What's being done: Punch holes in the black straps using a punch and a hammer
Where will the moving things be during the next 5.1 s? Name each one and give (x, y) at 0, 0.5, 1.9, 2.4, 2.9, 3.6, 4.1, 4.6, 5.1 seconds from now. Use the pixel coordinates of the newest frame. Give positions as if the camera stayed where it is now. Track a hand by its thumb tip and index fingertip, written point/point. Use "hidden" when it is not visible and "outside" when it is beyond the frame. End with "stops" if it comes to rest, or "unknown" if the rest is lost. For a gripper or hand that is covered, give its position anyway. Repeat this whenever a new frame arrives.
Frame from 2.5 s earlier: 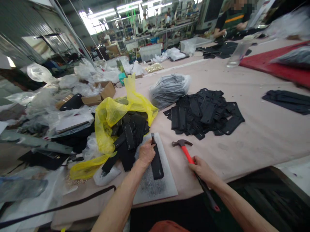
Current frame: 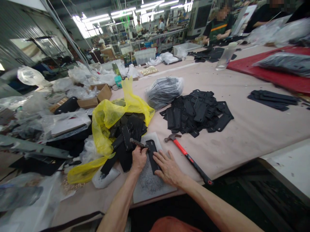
red-handled claw hammer: (187, 157) (187, 157) (187, 157) (187, 157) (186, 165) (189, 143) (197, 133) (191, 157) (194, 162)
metal hole punch: (139, 144) (139, 148) (148, 152) (152, 150) (153, 151) (155, 149) (154, 148) stops
black strap: (153, 157) (151, 145) stops
left hand: (145, 147)/(147, 146) (147, 151)/(148, 150) (153, 153)/(154, 150) stops
right hand: (156, 172)/(152, 157) (157, 159)/(154, 148) (158, 159)/(156, 147) (172, 154)/(171, 144) (181, 165)/(182, 166) (189, 151)/(196, 156) (191, 147)/(195, 154) (189, 159)/(192, 167) (158, 156)/(156, 148)

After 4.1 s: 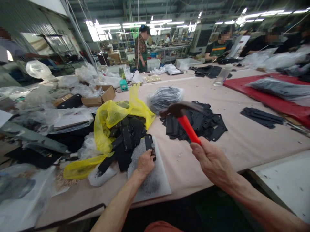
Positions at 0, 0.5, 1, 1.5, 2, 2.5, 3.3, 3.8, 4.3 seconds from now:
red-handled claw hammer: (195, 139) (187, 162) (188, 169) stops
metal hole punch: (153, 151) (153, 153) (151, 152) (137, 154) (139, 154) (141, 155) stops
black strap: (150, 147) (150, 147) (151, 147) (151, 148) (150, 149) (181, 118) hidden hidden hidden
left hand: (152, 157)/(154, 155) (152, 157)/(154, 155) (151, 156)/(153, 155) (143, 156)/(144, 154) (142, 158)/(145, 156) stops
right hand: (189, 149)/(193, 157) (186, 163)/(188, 172) (156, 159)/(155, 151) (157, 161)/(155, 149) (153, 149)/(157, 142) (175, 128)/(176, 124) (128, 142)/(125, 143) (131, 143)/(126, 143) (132, 143)/(131, 144)

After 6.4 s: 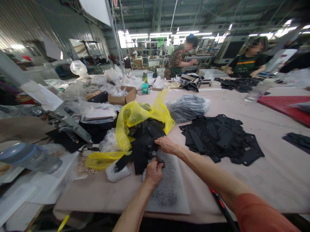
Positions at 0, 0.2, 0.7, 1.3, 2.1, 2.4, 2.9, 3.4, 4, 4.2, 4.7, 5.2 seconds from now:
metal hole punch: (158, 159) (159, 158) (158, 159) (151, 156) (151, 145) (151, 141) (154, 142) (153, 140) (158, 148) (165, 152) (168, 155) (170, 154)
black strap: (156, 146) (159, 146) (178, 159) (176, 156) (172, 150) (171, 149) (186, 146) (180, 174) (176, 176) (174, 176) (176, 177) (177, 177)
black strap: hidden hidden (161, 151) (166, 145) (170, 139) stops
right hand: (159, 147)/(158, 146) (163, 152)/(162, 150) (176, 156)/(177, 149) (174, 153)/(175, 146) (173, 146)/(169, 141) (173, 147)/(169, 141) (184, 141)/(183, 136) (181, 172)/(182, 162) (176, 176)/(178, 163) (174, 179)/(177, 164) (175, 195)/(177, 167) (175, 194)/(178, 166)

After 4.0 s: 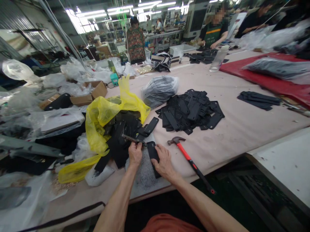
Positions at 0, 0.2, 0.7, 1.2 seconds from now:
metal hole punch: (133, 140) (141, 142) (144, 143) (146, 142)
left hand: (141, 142)/(142, 141) (146, 144)/(148, 142) (149, 145)/(151, 143) (150, 144)/(152, 143)
right hand: (154, 159)/(155, 147) (153, 162)/(154, 148) (155, 176)/(155, 151) (155, 175)/(155, 150)

